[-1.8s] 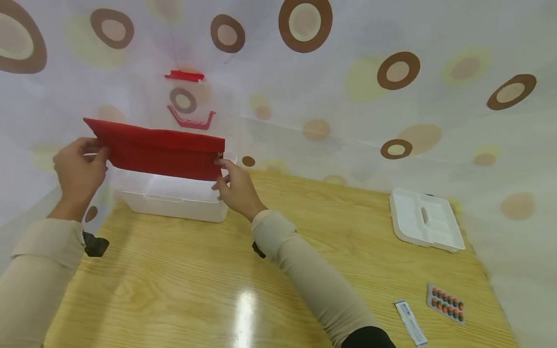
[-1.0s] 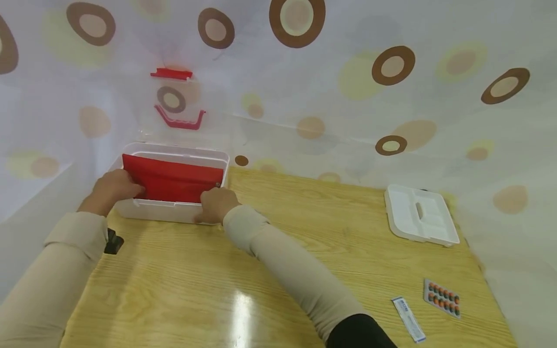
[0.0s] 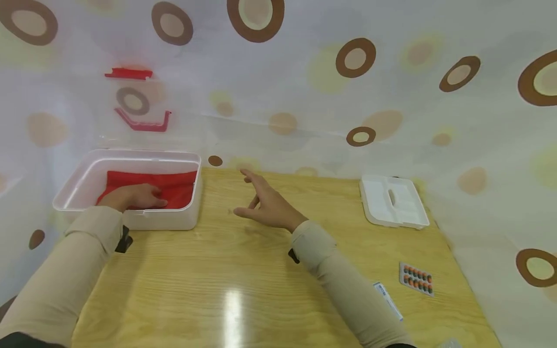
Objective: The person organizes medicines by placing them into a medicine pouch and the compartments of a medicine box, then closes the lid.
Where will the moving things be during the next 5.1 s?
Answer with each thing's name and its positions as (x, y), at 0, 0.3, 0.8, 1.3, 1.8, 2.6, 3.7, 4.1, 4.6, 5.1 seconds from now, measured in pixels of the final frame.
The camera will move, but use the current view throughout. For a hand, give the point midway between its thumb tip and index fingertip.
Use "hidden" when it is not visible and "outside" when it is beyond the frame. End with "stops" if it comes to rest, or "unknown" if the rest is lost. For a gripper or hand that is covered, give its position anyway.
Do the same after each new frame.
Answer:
white compartment tray: (393, 201) (393, 201) (393, 201) (393, 200) (380, 204) (308, 232) (267, 261) (272, 261) (269, 264) (268, 264)
left hand: (174, 197) (175, 187) (254, 192) (311, 216) (322, 218) (294, 256) (241, 278) (239, 262) (250, 258) (252, 279)
right hand: (245, 189) (287, 202) (353, 220) (410, 210) (399, 214) (343, 240) (306, 239) (312, 256) (310, 294) (383, 282)

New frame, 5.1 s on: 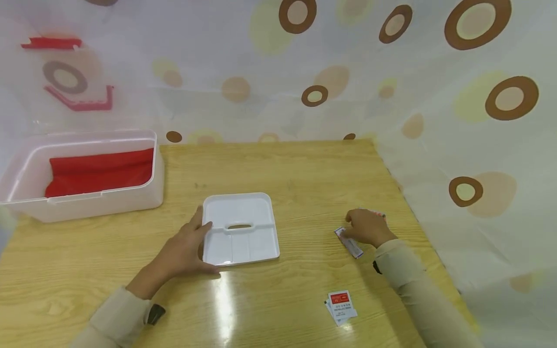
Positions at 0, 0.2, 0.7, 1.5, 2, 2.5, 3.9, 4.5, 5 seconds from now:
silver blister pack of tablets: (402, 275) (402, 275) (402, 275) (388, 269) (337, 235) (264, 233) (265, 243) stops
red and white sachets: (340, 306) (340, 306) (340, 306) (340, 306) (340, 306) (340, 306) (341, 306) (333, 295) hidden
right hand: (343, 228) (353, 235) (387, 228) (393, 261) (340, 227) (270, 224) (344, 282) (340, 290) unknown

